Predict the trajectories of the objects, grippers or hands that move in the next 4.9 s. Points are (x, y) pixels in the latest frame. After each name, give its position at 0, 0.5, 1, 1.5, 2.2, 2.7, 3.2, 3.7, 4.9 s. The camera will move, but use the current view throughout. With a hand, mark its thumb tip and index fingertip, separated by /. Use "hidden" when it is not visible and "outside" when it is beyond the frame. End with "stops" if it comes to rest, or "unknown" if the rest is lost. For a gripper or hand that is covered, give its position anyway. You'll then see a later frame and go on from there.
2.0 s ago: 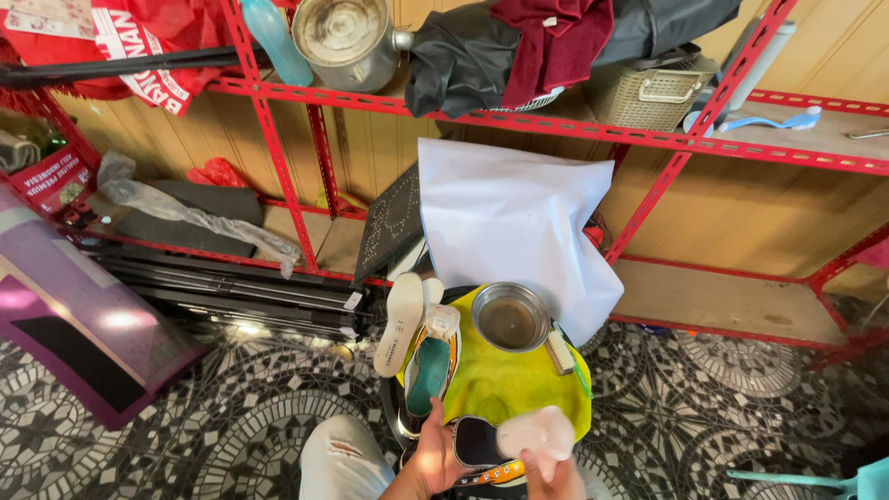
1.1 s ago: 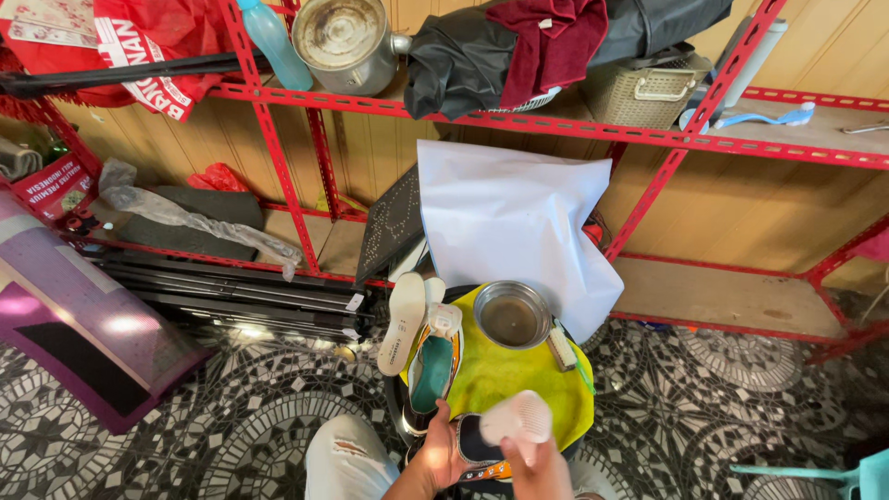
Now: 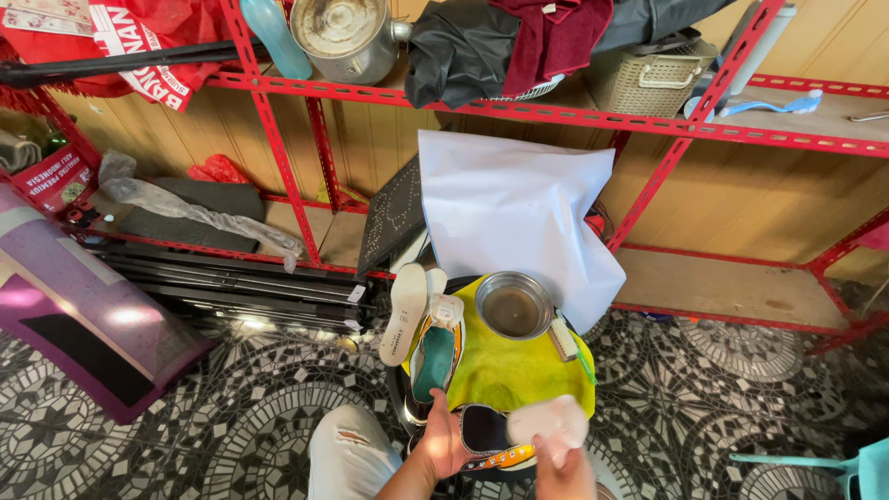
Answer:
pale pink hair dryer: (550, 424) (550, 436) (577, 427) (539, 425) (508, 411) (538, 394) (536, 428) (574, 432) (554, 445)
right hand: (538, 439)/(547, 442) (538, 449)/(545, 456) (561, 434)/(571, 445) (529, 441)/(542, 431) (500, 433)/(507, 444) (523, 407)/(538, 426) (526, 448)/(533, 446) (559, 443)/(554, 460) (546, 462)/(554, 450)

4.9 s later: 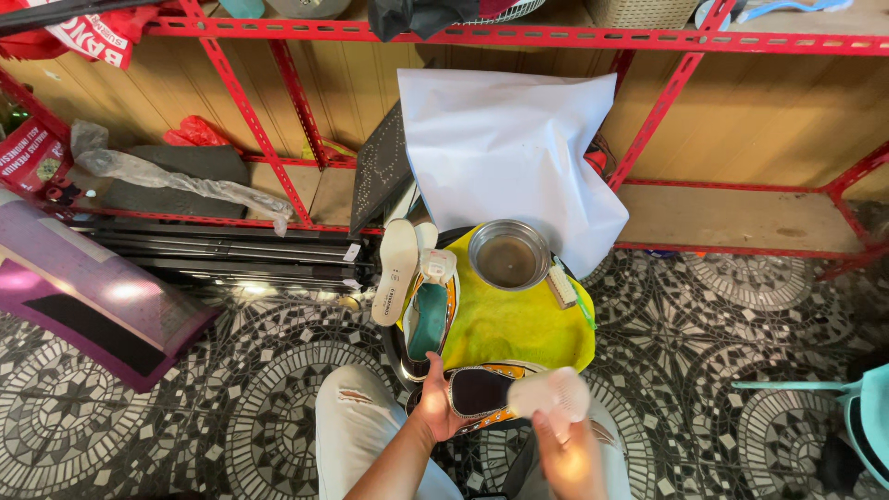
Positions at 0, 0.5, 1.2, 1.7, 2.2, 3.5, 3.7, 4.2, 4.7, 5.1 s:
pale pink hair dryer: (551, 396) (537, 400) (516, 405) (556, 393) (527, 414) (524, 402) (567, 396) (563, 394) (535, 390) (562, 385)
left hand: (427, 351)/(492, 366) (433, 356)/(479, 355) (446, 359)/(507, 372) (447, 363)/(503, 373) (445, 359)/(504, 373) (440, 356)/(501, 372) (439, 358)/(499, 371) (487, 380)/(489, 384) (467, 365)/(490, 380) (481, 359)/(492, 371)

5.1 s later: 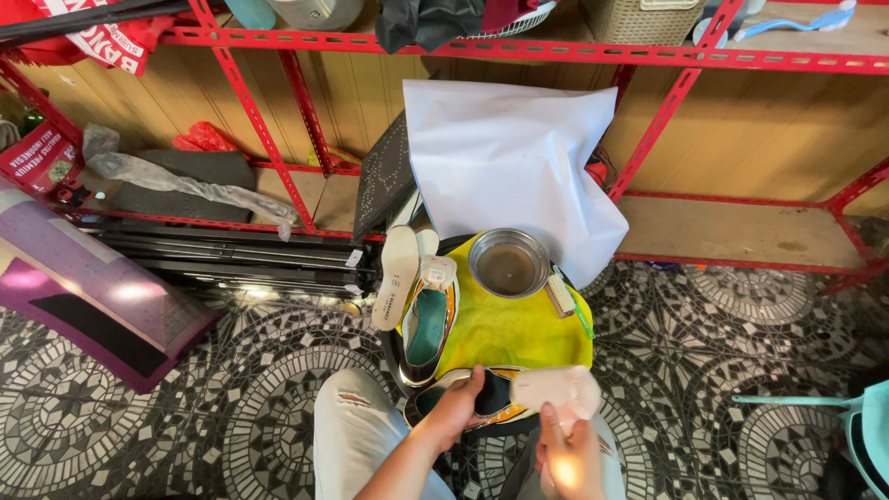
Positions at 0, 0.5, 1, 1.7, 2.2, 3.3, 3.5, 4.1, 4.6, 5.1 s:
pale pink hair dryer: (558, 392) (605, 404) (609, 406) (619, 411) (615, 410) (604, 428) (597, 425) (570, 416) (556, 415) (545, 415)
orange and white sneaker with teal lining: (485, 393) (479, 390) (478, 394) (484, 397) (484, 397) (520, 388) stops
left hand: (479, 365)/(489, 377) (533, 392)/(536, 388) (535, 399)/(537, 387) (548, 439)/(547, 387) (465, 451)/(461, 419) (473, 347)/(499, 353) (484, 354)/(497, 356) (511, 416)/(514, 421) (520, 432)/(522, 427) (483, 404)/(527, 427)
right hand: (549, 405)/(546, 438) (592, 413)/(581, 436) (594, 411)/(585, 445) (606, 414)/(591, 454) (603, 413)/(591, 453) (595, 437)/(588, 481) (587, 435)/(584, 484) (558, 432)/(556, 463) (544, 435)/(549, 452) (534, 433)/(558, 419)

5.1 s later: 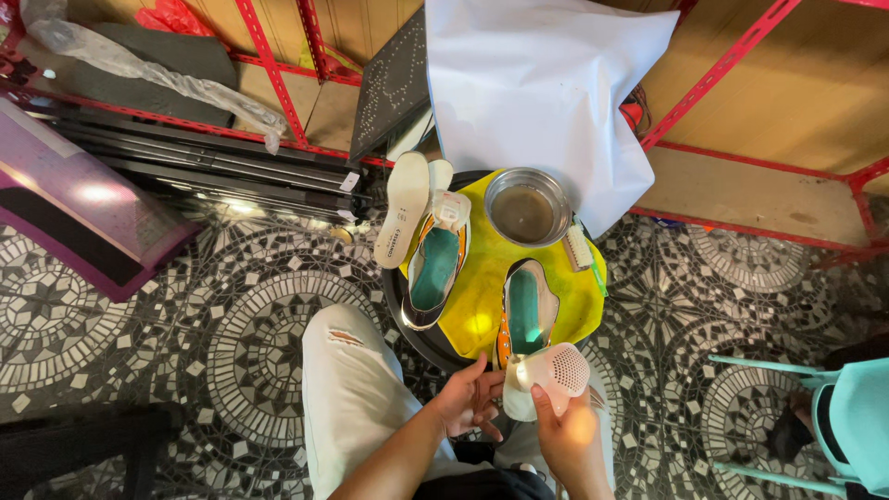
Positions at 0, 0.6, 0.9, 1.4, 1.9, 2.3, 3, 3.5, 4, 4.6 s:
pale pink hair dryer: (551, 371) (568, 374) (594, 394) (577, 399) (565, 396) (555, 394) (579, 388) (568, 363) (552, 357) (564, 377)
left hand: (486, 353)/(528, 378) (485, 357)/(521, 378) (518, 384)/(513, 392) (497, 373)/(528, 378) (465, 359)/(524, 395) (458, 360)/(525, 387) (454, 358)/(526, 384) (454, 358)/(525, 375) (455, 358)/(524, 375) (512, 394)/(522, 390)
right hand: (540, 388)/(564, 375) (551, 390)/(568, 381) (578, 412)/(573, 444) (564, 418)/(562, 451) (547, 417)/(571, 411) (540, 414)/(571, 404) (553, 406)/(585, 396) (550, 381)/(572, 374) (543, 370)/(554, 380) (552, 394)/(570, 386)

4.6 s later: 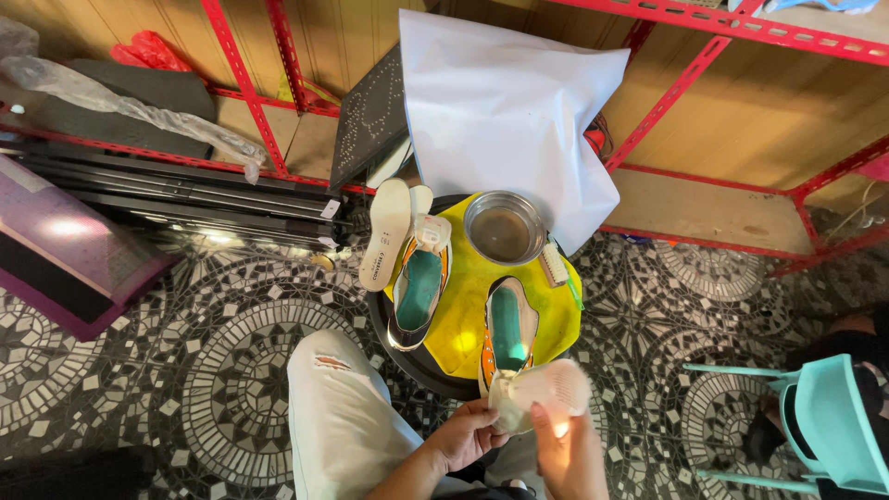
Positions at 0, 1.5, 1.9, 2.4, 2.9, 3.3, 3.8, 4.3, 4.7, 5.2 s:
pale pink hair dryer: (550, 389) (574, 410) (574, 413) (573, 408) (563, 400) (559, 403) (556, 399) (546, 401) (545, 402) (534, 403)
left hand: (500, 411)/(510, 406) (462, 381)/(513, 405) (529, 435)/(519, 427) (523, 432)/(517, 427) (459, 382)/(511, 416) (440, 375)/(518, 396) stops
right hand: (539, 407)/(556, 398) (554, 427)/(558, 453) (563, 428)/(559, 474) (553, 427)/(556, 452) (545, 418)/(560, 419) (539, 424)/(566, 411) (536, 418)/(563, 400) (527, 422)/(552, 411) (526, 424)/(552, 410) (517, 426)/(542, 416)

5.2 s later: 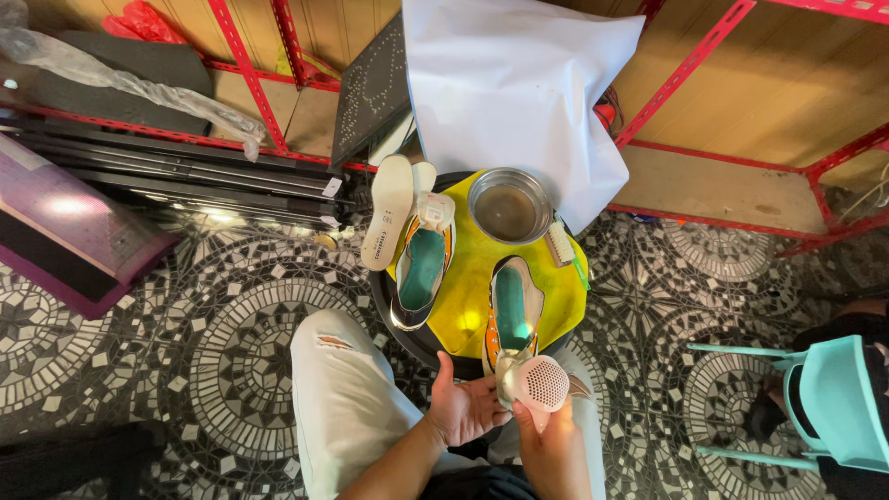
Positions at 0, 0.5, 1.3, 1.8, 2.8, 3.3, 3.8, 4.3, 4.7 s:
pale pink hair dryer: (538, 383) (541, 383) (558, 389) (568, 392) (567, 381) (564, 382) (556, 366) (540, 354) (531, 353)
right hand: (520, 406)/(545, 396) (525, 406)/(550, 388) (537, 409)/(567, 395) (550, 410)/(574, 404) (551, 397)/(562, 410) (548, 397)/(562, 402) (540, 382)/(558, 379) (525, 373)/(548, 363) (517, 375)/(540, 366)

